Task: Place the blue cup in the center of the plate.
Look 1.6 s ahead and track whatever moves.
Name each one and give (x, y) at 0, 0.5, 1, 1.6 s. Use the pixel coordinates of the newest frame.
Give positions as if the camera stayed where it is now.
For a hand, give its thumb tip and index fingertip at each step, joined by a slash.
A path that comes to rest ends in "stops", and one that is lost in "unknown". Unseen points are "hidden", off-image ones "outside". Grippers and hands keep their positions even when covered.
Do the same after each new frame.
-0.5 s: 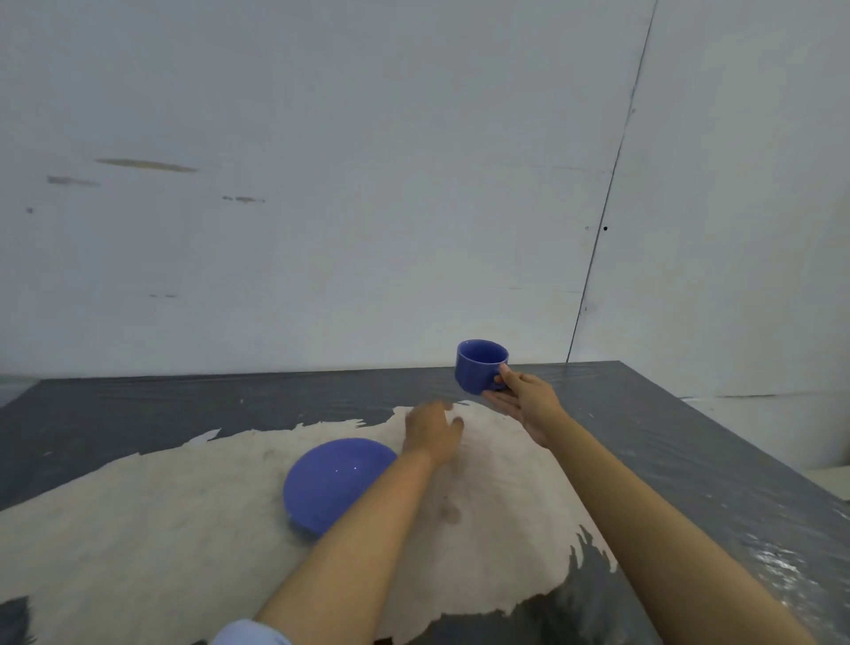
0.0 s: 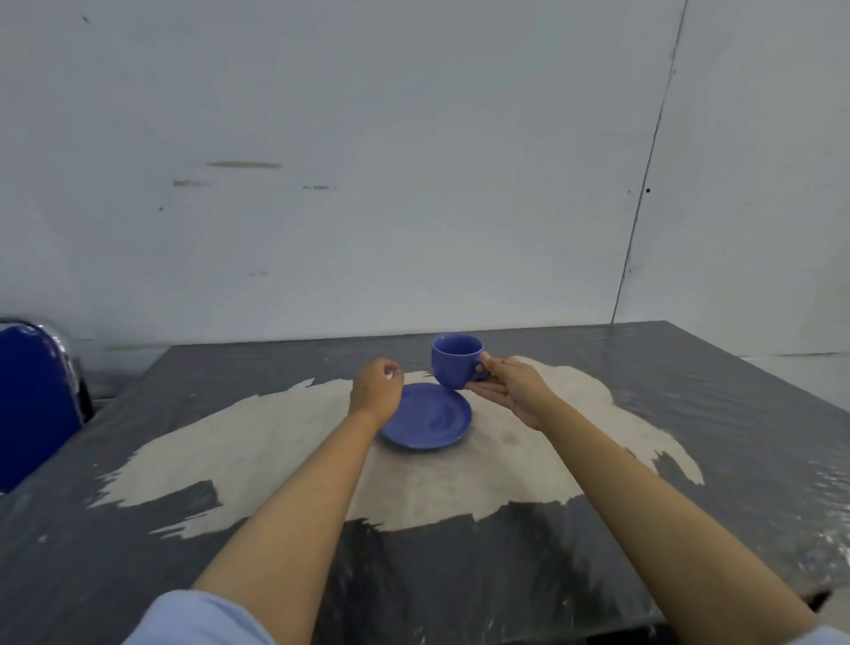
blue cup: (456, 360) (431, 392) (426, 398) (424, 399)
left hand: (395, 373)/(395, 369) (380, 405)/(371, 394) (382, 412)/(370, 402) (381, 410)/(369, 405)
right hand: (481, 357)/(472, 367) (454, 391)/(448, 398) (441, 401)/(440, 407) (432, 401)/(447, 413)

